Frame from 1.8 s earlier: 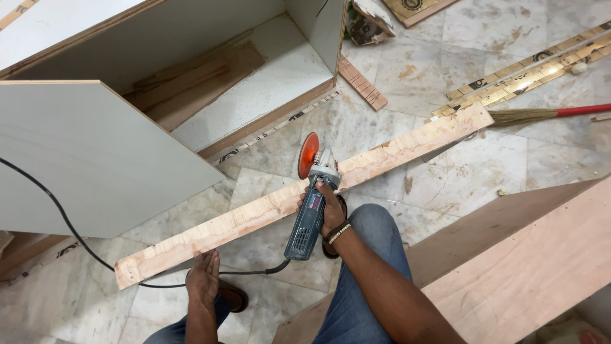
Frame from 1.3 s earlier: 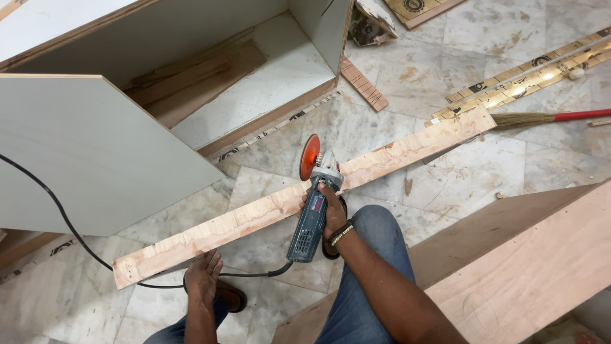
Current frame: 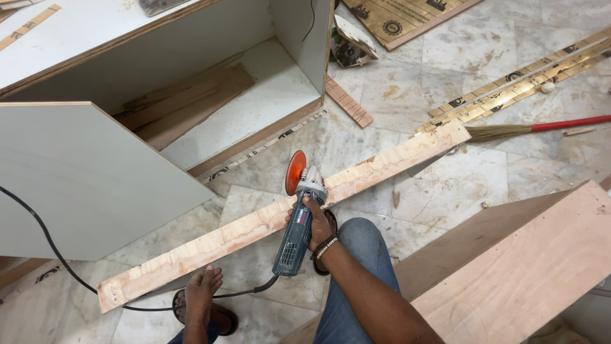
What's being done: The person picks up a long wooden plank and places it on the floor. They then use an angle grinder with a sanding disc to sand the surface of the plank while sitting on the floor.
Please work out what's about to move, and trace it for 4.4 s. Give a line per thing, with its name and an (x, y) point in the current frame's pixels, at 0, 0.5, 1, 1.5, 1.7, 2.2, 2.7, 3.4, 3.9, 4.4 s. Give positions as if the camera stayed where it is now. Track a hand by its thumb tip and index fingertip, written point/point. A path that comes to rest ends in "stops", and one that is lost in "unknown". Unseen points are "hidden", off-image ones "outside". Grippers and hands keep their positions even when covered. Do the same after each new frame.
left hand: (209, 267)/(215, 269) (218, 268)/(220, 269) (230, 265)/(211, 253) (233, 267)/(213, 254) (234, 268)/(213, 255) (234, 267)/(213, 255) (234, 266)/(213, 254) (254, 274)/(216, 250) (254, 273)/(217, 250) unknown

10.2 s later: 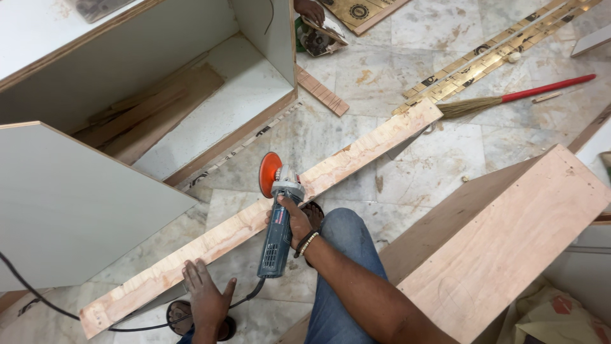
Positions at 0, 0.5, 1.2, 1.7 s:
blue angle grinder with orange sanding disc: (279, 217) (275, 219) (273, 218) (295, 209)
right hand: (280, 198)/(274, 206) (276, 198)/(269, 203) (275, 198)/(268, 206) (293, 183)/(285, 194)

